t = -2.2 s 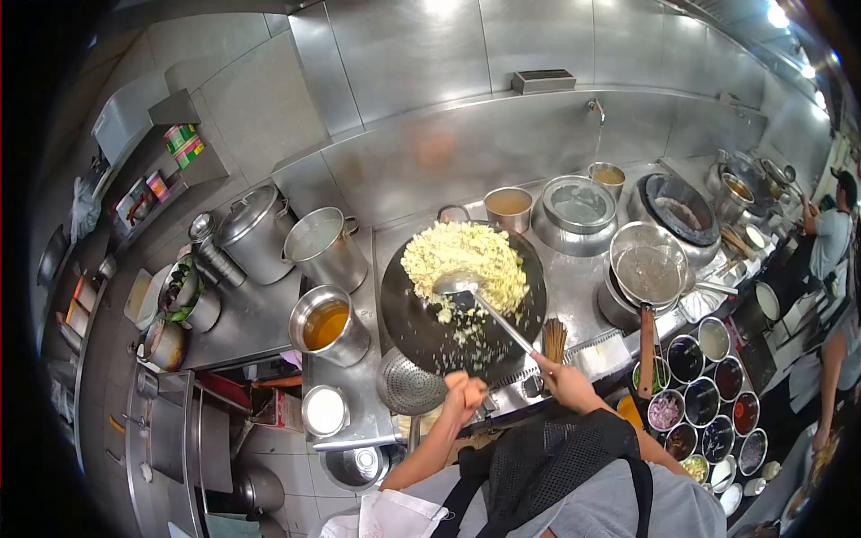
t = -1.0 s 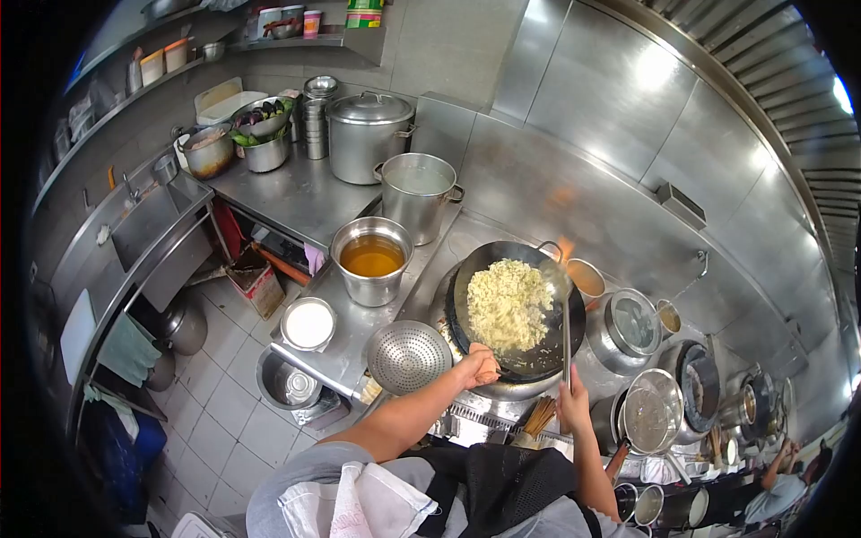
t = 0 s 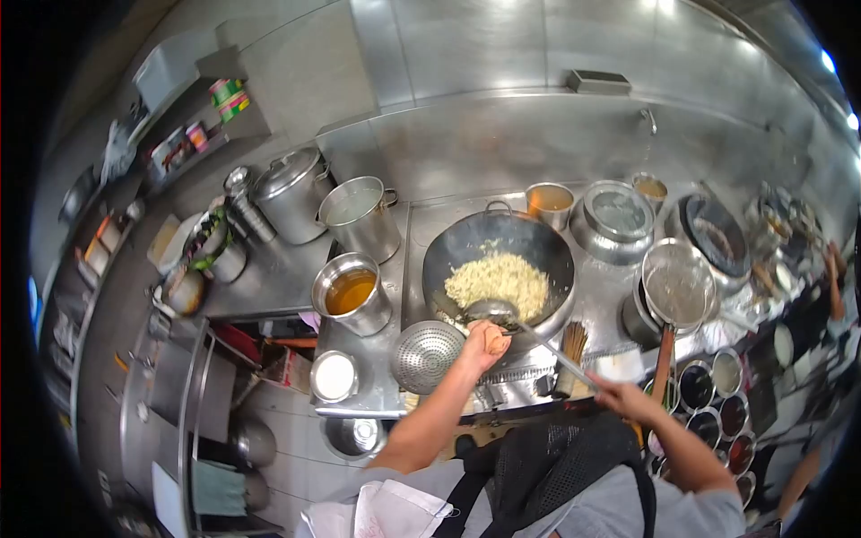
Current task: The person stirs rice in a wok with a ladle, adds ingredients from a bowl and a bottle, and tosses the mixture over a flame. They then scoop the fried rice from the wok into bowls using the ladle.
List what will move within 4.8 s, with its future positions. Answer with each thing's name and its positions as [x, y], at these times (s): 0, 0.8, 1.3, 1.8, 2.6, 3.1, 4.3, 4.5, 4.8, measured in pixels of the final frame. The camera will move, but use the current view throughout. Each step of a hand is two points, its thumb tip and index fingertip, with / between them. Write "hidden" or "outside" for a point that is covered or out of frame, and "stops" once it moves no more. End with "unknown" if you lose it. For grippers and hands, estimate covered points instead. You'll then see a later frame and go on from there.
long metal ladle with wooden handle: [545, 343] [540, 321] [558, 315] [536, 284] [551, 317] [544, 322] [567, 318] [590, 323] [530, 338]
small orange cloth pot holder: [494, 338] [486, 363] [484, 327] [485, 328] [489, 330] [496, 360] [476, 355] [465, 357] [472, 365]
left hand: [490, 326]/[493, 328] [483, 344]/[488, 349] [483, 303]/[486, 311] [489, 312]/[493, 317] [492, 315]/[496, 320] [494, 350]/[492, 348] [475, 334]/[476, 335] [469, 343]/[472, 346] [476, 346]/[477, 346]
right hand: [597, 392]/[590, 366] [578, 378]/[574, 355] [593, 362]/[583, 337] [547, 329]/[554, 305] [597, 363]/[586, 336] [586, 374]/[578, 349] [588, 370]/[590, 346] [594, 342]/[593, 337] [560, 345]/[560, 364]

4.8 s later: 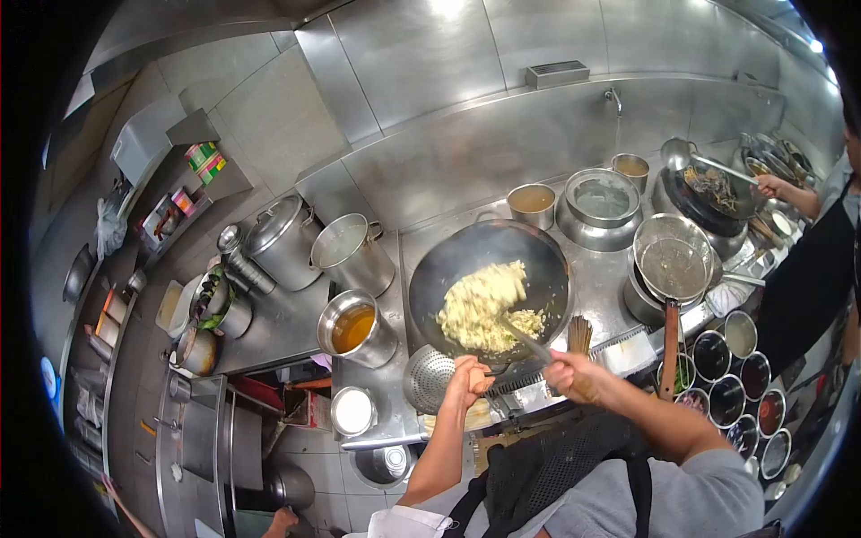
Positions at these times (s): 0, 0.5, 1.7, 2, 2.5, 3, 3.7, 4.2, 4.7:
large black wok: [488, 292] [501, 283] [480, 297] [498, 321] outside outside outside outside outside
long metal ladle with wooden handle: [529, 343] [530, 361] [497, 350] [516, 373] outside hidden hidden hidden hidden
small orange cloth pot holder: [478, 379] [482, 377] [453, 381] [455, 393] outside outside outside outside outside
left hand: [478, 360]/[479, 360] [485, 365]/[488, 365] [459, 364]/[465, 368] [465, 378]/[462, 383] outside outside outside outside outside
right hand: [555, 346]/[558, 365] [593, 410]/[592, 398] [494, 354]/[482, 355] [512, 397]/[514, 406] outside unknown

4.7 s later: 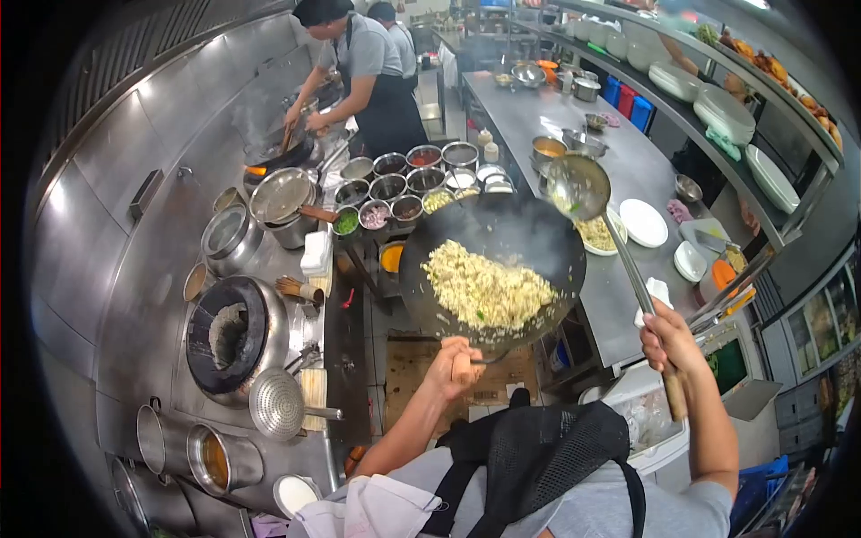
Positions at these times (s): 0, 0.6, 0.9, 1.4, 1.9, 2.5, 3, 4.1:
large black wok: [492, 272] [460, 266] [486, 308] [563, 242] [544, 240] [496, 263] [472, 304] [482, 294]
long metal ladle with wooden handle: [630, 269] [519, 325] [548, 348] [638, 285] [680, 236] [659, 223] [583, 275] [551, 324]
small orange cloth pot holder: [461, 362] [438, 358] [457, 386] [528, 318] [523, 322] [492, 351] [466, 382] [458, 381]
left hand: [470, 344]/[464, 343] [444, 348]/[440, 342] [465, 373]/[464, 372] [533, 306]/[531, 306] [529, 310]/[525, 310] [483, 323]/[488, 334] [463, 364]/[467, 367] [464, 366]/[468, 367]
right hand: [647, 316]/[641, 292] [547, 335]/[532, 339] [567, 352]/[556, 356] [660, 301]/[642, 296] [680, 246]/[675, 243] [656, 262]/[664, 241] [610, 315]/[605, 289] [582, 340]/[564, 339]

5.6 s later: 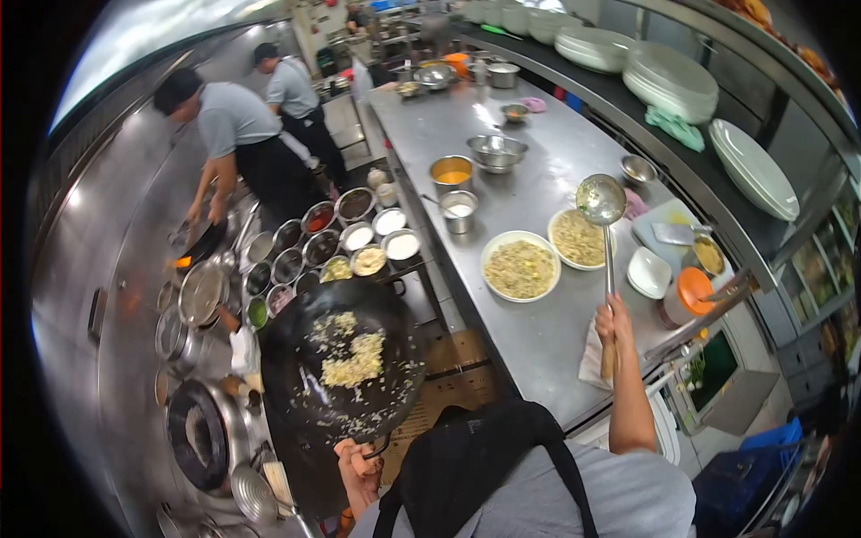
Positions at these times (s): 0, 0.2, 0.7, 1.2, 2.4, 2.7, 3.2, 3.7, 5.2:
large black wok: [343, 360] [332, 368] [303, 386] [329, 439] [328, 423] [347, 419] [329, 373] [377, 286] [462, 208]
long metal ladle with wooden handle: [609, 273] [547, 280] [386, 425] [398, 454] [340, 450] [465, 365] [562, 311] [539, 287] [556, 260]
small orange cloth pot holder: [359, 459] [349, 455] [338, 436] [356, 508] [349, 496] [370, 494] [348, 471] [369, 399] [431, 314]
left hand: [354, 442]/[355, 443] [345, 439]/[342, 441] [330, 431]/[336, 440] [348, 495]/[352, 494] [349, 486]/[349, 484] [364, 481]/[368, 483] [348, 460]/[353, 458] [374, 380]/[382, 382] [434, 297]/[439, 301]
right hand: [609, 293]/[612, 283] [563, 346]/[566, 317] [428, 470]/[421, 439] [430, 494]/[427, 460] [388, 451]/[374, 452] [503, 402]/[493, 381] [570, 346]/[575, 315] [551, 355]/[557, 325] [591, 308]/[585, 280]

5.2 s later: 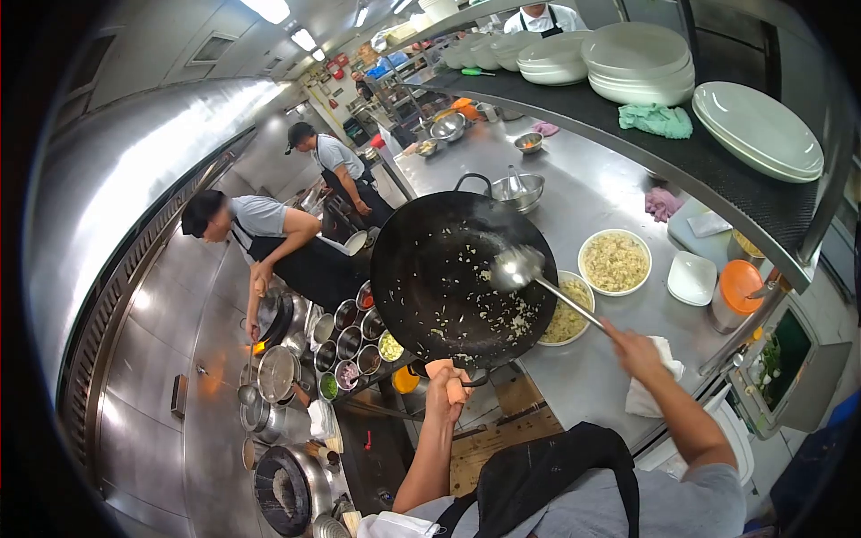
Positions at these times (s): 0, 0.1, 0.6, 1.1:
large black wok: [463, 280] [466, 279] [420, 269] [331, 436]
long metal ladle with wooden handle: [570, 304] [551, 295] [560, 317] [422, 429]
small orange cloth pot holder: [451, 381] [455, 381] [436, 367] [377, 505]
left hand: [452, 366]/[458, 369] [456, 364]/[462, 367] [439, 357]/[440, 355] [374, 496]/[377, 493]
right hand: [617, 344]/[603, 318] [597, 340]/[585, 312] [615, 371]/[604, 342] [476, 444]/[465, 430]

